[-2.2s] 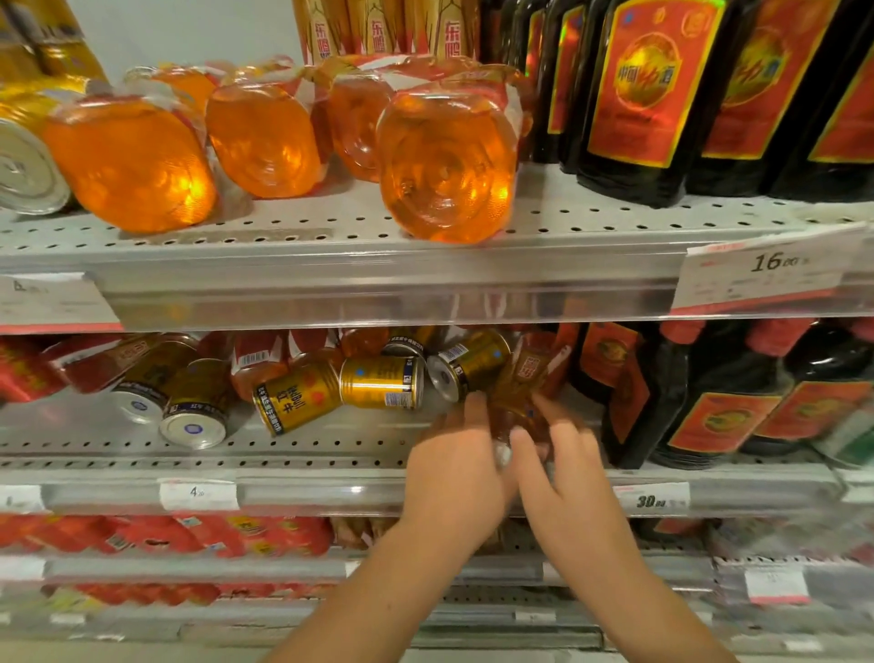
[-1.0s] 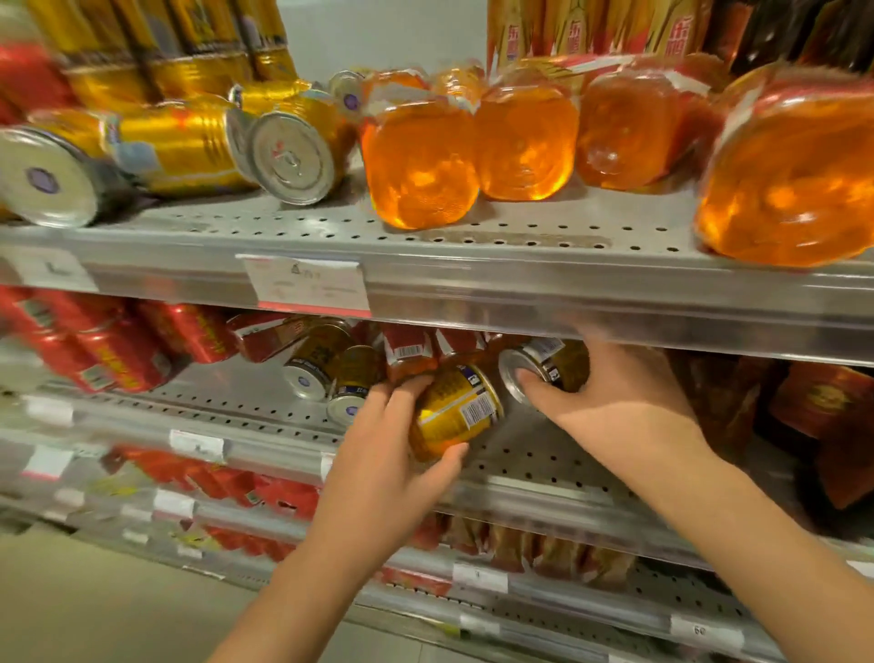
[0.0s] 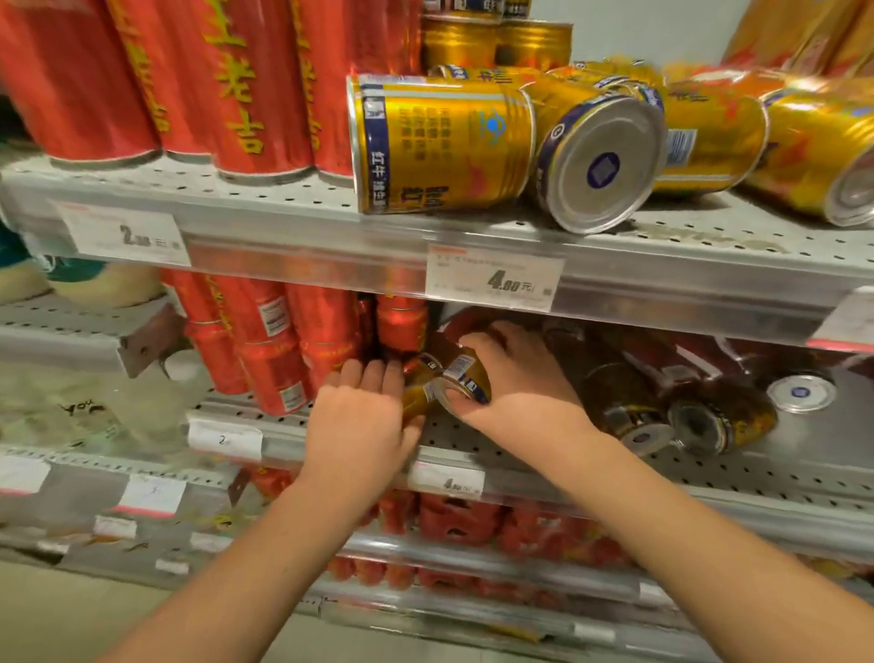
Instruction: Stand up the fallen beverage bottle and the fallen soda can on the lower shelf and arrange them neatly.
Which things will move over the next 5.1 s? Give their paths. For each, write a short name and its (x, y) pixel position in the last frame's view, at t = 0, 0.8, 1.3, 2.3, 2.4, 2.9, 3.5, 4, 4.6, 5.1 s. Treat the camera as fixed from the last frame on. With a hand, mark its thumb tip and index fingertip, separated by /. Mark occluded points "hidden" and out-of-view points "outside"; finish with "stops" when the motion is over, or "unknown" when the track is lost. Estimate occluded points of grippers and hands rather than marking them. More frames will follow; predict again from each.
gold Red Bull can: (462, 379) (475, 402) stops
gold Red Bull can: (802, 387) (802, 387) (809, 389) (824, 393) (817, 390) (609, 390) (579, 431) (564, 428) stops
gold Red Bull can: (721, 417) (721, 417) (721, 417) (721, 417) (721, 417) (721, 417) (742, 445) (722, 434) (709, 427) (703, 427)
amber drink bottle with red label: (482, 338) (482, 338) (482, 338) (482, 338) (482, 338) (482, 338) (482, 338) (518, 320) (495, 314) (647, 331)
left hand: (409, 434)/(383, 382) (620, 434)/(608, 417) outside/(860, 353) (873, 417)/(816, 358) outside/(819, 366) (647, 429)/(607, 349) (566, 470)/(581, 424) (539, 370)/(530, 333) (513, 335)/(493, 307) (677, 334)/(646, 334)
right hand: (444, 390)/(460, 340) (717, 437)/(706, 392) outside outside outside (682, 423)/(690, 363) (712, 443)/(746, 410) (728, 436)/(727, 406) (736, 437)/(747, 398) (793, 444)/(801, 403)

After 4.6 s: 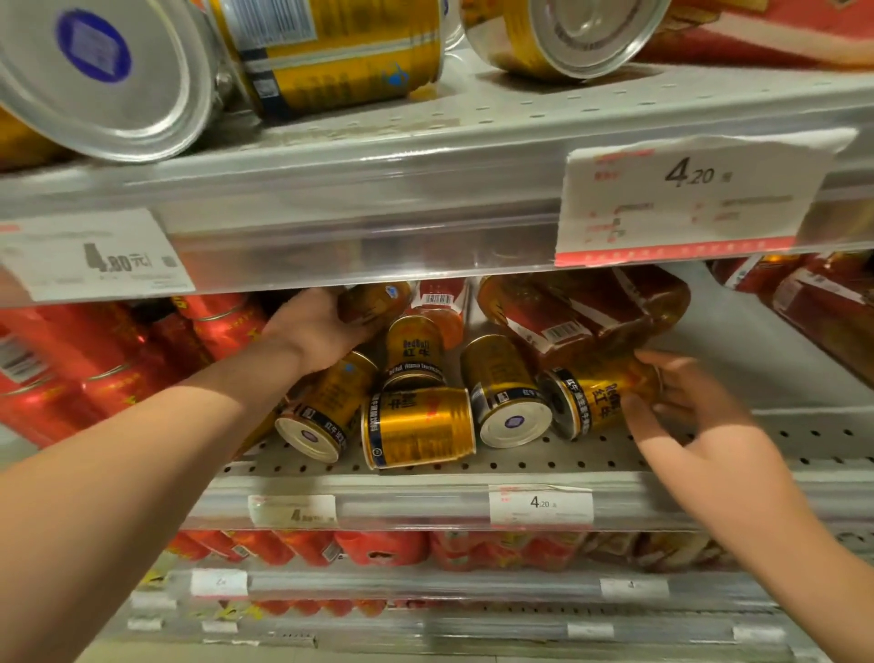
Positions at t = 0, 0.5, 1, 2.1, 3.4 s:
amber drink bottle with red label: (369, 303) (460, 289) (837, 315) (870, 376) (870, 376)
left hand: (381, 324)/(363, 296) (499, 287)/(468, 293) outside/(803, 312) (479, 308)/(474, 289) (445, 241)/(449, 229)
right hand: (624, 402)/(634, 350) (684, 400)/(693, 345) outside (636, 350)/(622, 300) (548, 259)/(539, 229)

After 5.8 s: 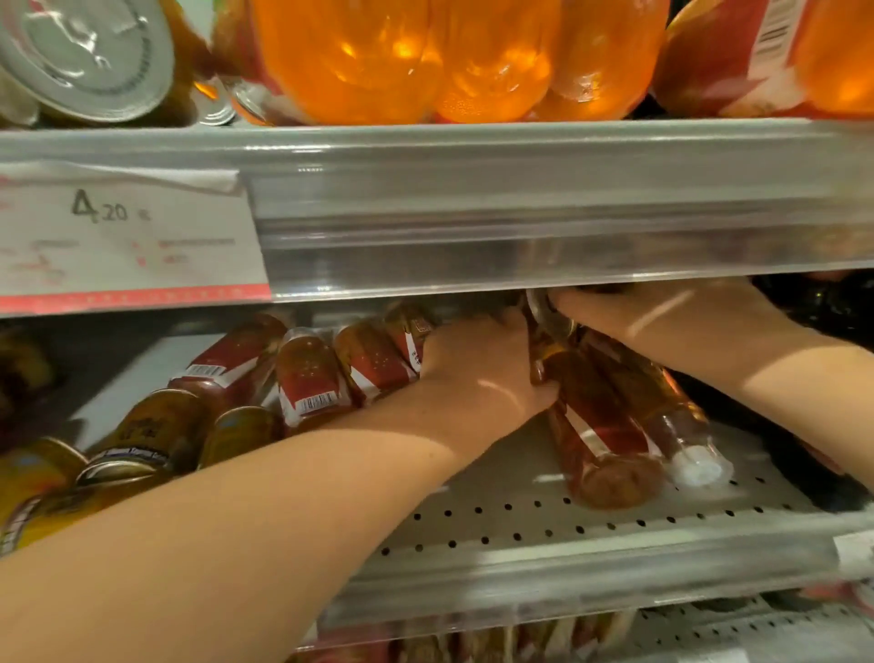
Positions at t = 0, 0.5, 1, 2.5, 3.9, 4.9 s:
gold Red Bull can: hidden hidden (56, 373) (47, 398) (36, 391) hidden
left hand: (563, 373)/(516, 337) (476, 411)/(464, 349) outside outside (246, 364)/(238, 339) (134, 348)/(118, 315)

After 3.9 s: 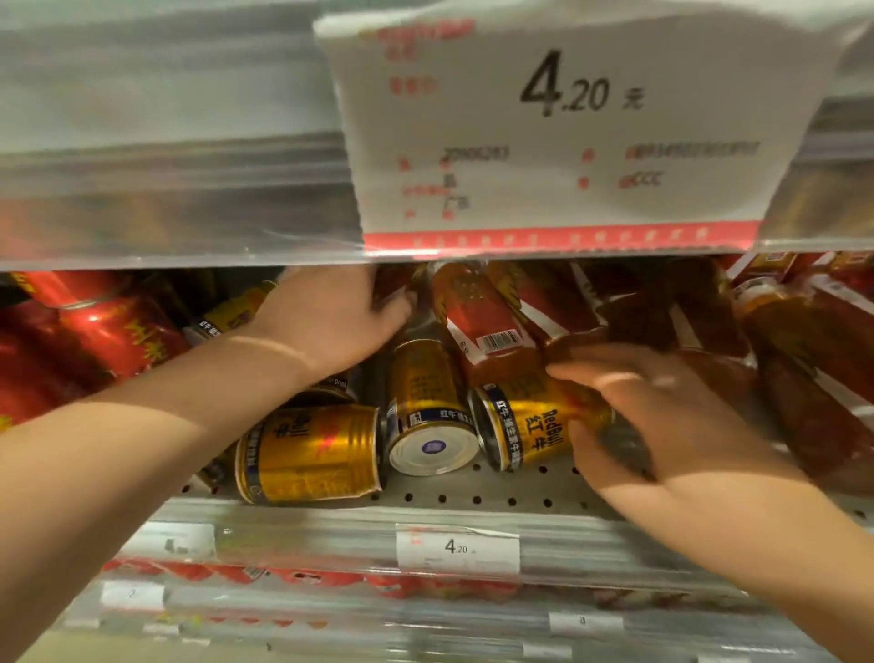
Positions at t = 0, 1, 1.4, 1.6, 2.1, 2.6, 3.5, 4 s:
gold Red Bull can: (535, 420) hidden hidden hidden (414, 440) (395, 385) (404, 377) (409, 372)
gold Red Bull can: hidden (301, 283) (285, 253) (293, 264) (295, 292) (295, 289) (330, 264) (330, 264)
amber drink bottle with red label: (485, 325) (485, 325) (485, 325) (485, 325) (485, 325) (485, 325) (510, 353) (491, 296)
left hand: (417, 295)/(398, 266) (321, 275)/(297, 238) (311, 235)/(278, 229) (319, 240)/(280, 234) (308, 276)/(277, 266) (308, 283)/(280, 272) (552, 309)/(531, 264) (619, 350)/(607, 280)

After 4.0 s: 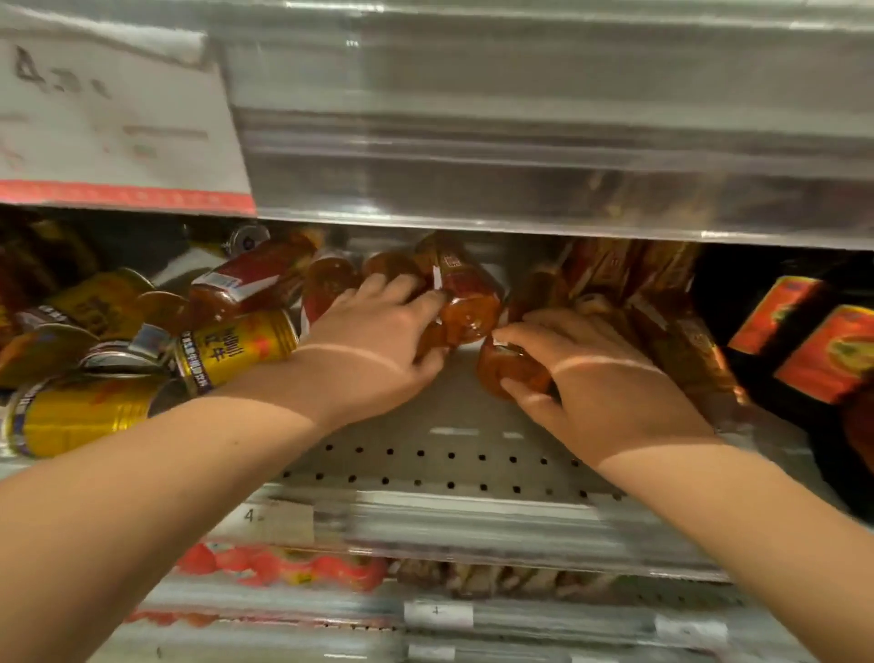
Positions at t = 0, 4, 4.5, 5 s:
gold Red Bull can: (239, 349) (239, 349) (239, 349) (220, 355)
gold Red Bull can: (229, 238) (229, 238) (240, 230) (250, 232)
amber drink bottle with red label: (253, 278) (400, 264) (381, 262) (381, 262)
left hand: (446, 342)/(448, 280) (426, 258)/(433, 245) (252, 251)/(249, 234) (231, 259)/(252, 216)
right hand: (504, 375)/(489, 324) (391, 376)/(399, 334) (273, 270)/(296, 228) (205, 310)/(223, 305)

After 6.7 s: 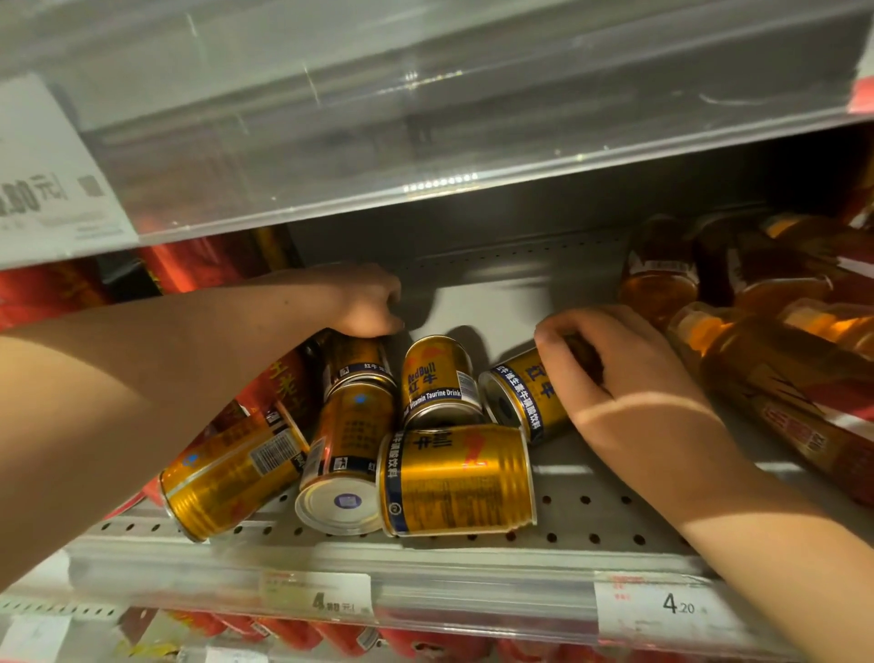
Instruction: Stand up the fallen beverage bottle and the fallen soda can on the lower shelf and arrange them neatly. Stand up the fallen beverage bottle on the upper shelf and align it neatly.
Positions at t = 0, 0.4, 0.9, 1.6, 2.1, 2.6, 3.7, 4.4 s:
gold Red Bull can: (366, 302) (355, 307) (338, 314) hidden hidden hidden hidden hidden
left hand: (405, 321)/(398, 300) (449, 303)/(450, 305) (487, 358)/(496, 349) unknown
right hand: (544, 342)/(536, 334) (541, 363)/(537, 358) (532, 361)/(522, 356) unknown

